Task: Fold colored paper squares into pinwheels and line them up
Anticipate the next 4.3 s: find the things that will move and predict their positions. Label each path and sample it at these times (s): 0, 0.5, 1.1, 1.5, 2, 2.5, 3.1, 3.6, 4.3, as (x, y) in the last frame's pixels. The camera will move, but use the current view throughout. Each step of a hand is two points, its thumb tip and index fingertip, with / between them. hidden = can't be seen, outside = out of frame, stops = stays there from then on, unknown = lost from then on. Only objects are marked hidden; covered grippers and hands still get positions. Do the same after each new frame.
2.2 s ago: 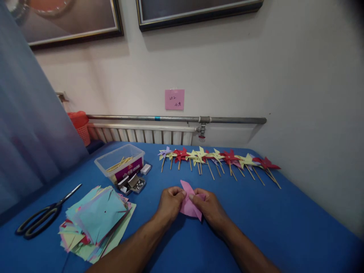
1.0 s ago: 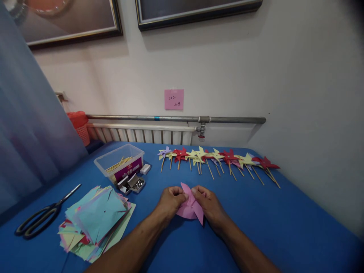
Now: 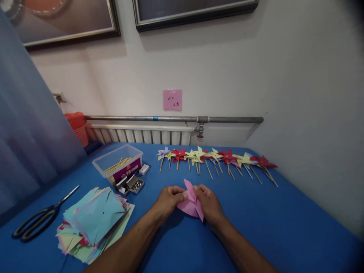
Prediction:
pink paper pinwheel: (191, 201) (190, 201) (191, 198) (190, 198) (190, 199) (188, 200) (187, 203) (182, 195) (182, 198)
left hand: (190, 193)/(188, 196) (190, 192)/(183, 199) (187, 194)/(188, 192) (185, 194)/(187, 195) (184, 193)/(185, 197) (188, 193)/(183, 196) (188, 198)/(181, 199) (180, 194)/(179, 192) (183, 196)/(178, 196)
right hand: (193, 183)/(194, 194) (192, 185)/(194, 197) (193, 184)/(194, 196) (190, 186)/(192, 197) (188, 190)/(190, 196) (188, 190)/(188, 197) (186, 193)/(186, 200) (191, 187)/(188, 181) (186, 193)/(186, 200)

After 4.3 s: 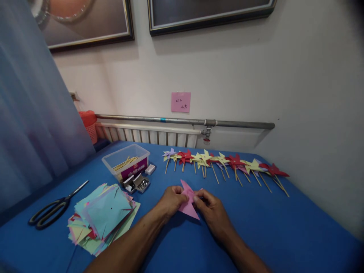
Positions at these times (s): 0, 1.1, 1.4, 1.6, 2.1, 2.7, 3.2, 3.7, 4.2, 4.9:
pink paper pinwheel: (189, 200) (191, 200) (192, 200) (192, 200) (193, 201) (191, 205) (191, 203) (183, 193) (184, 192) (189, 196)
left hand: (189, 199)/(184, 198) (190, 198)/(185, 198) (192, 198)/(187, 199) (192, 199)/(188, 199) (192, 201)/(190, 201) (195, 202)/(195, 201) (194, 199)/(194, 198) (186, 188)/(184, 188) (188, 190)/(186, 191) (194, 198)/(192, 195)
right hand: (193, 196)/(193, 202) (192, 194)/(190, 196) (191, 196)/(190, 195) (191, 196)/(190, 196) (191, 196)/(189, 196) (188, 200)/(188, 199) (191, 195)/(189, 191) (189, 204)/(186, 197) (190, 203)/(189, 203) (190, 196)/(195, 203)

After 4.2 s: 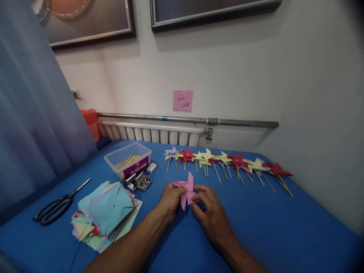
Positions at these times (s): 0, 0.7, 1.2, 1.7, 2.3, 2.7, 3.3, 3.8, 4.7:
pink paper pinwheel: (187, 190) (192, 195) (193, 196) (194, 201) (194, 200) (194, 200) (195, 201) (197, 197) hidden
left hand: (191, 189)/(188, 189) (196, 197)/(194, 194) (196, 198)/(191, 196) (193, 202)/(193, 199) (195, 201)/(196, 200) (196, 198)/(197, 199) (196, 197)/(192, 196) (151, 176)/(152, 177) (146, 179)/(146, 181)
right hand: (193, 202)/(191, 202) (193, 194)/(197, 202) (193, 195)/(196, 181) (192, 199)/(193, 196) (192, 199)/(196, 198) (193, 198)/(193, 198) (194, 199)/(196, 200) (196, 194)/(198, 198) unknown

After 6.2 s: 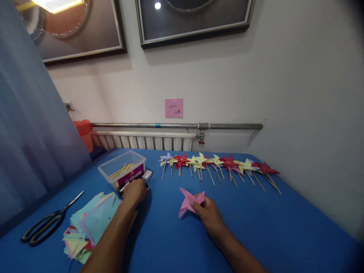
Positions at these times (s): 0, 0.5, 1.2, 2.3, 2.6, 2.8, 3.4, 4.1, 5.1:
left hand: (143, 186)/(144, 189) (143, 187)/(143, 188) (142, 188)/(144, 188) (155, 193)/(159, 193) (158, 200)/(161, 201) (158, 200)/(162, 201) (163, 200)/(165, 202) (163, 203)/(167, 205) (186, 202)/(190, 207)

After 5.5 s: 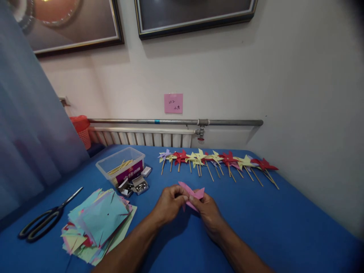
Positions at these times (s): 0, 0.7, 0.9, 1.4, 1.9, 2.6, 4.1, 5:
pink paper pinwheel: (191, 196) (190, 197) (190, 197) (191, 197) (191, 198) (190, 198) (186, 201) (185, 202)

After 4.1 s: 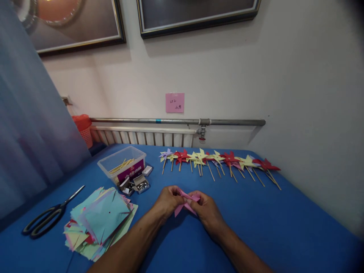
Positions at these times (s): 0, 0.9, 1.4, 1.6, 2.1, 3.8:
left hand: (189, 200)/(184, 197) (189, 200)/(185, 198) (188, 199)/(185, 199) (188, 199)/(186, 199) (188, 195)/(186, 196) (127, 150)/(124, 152)

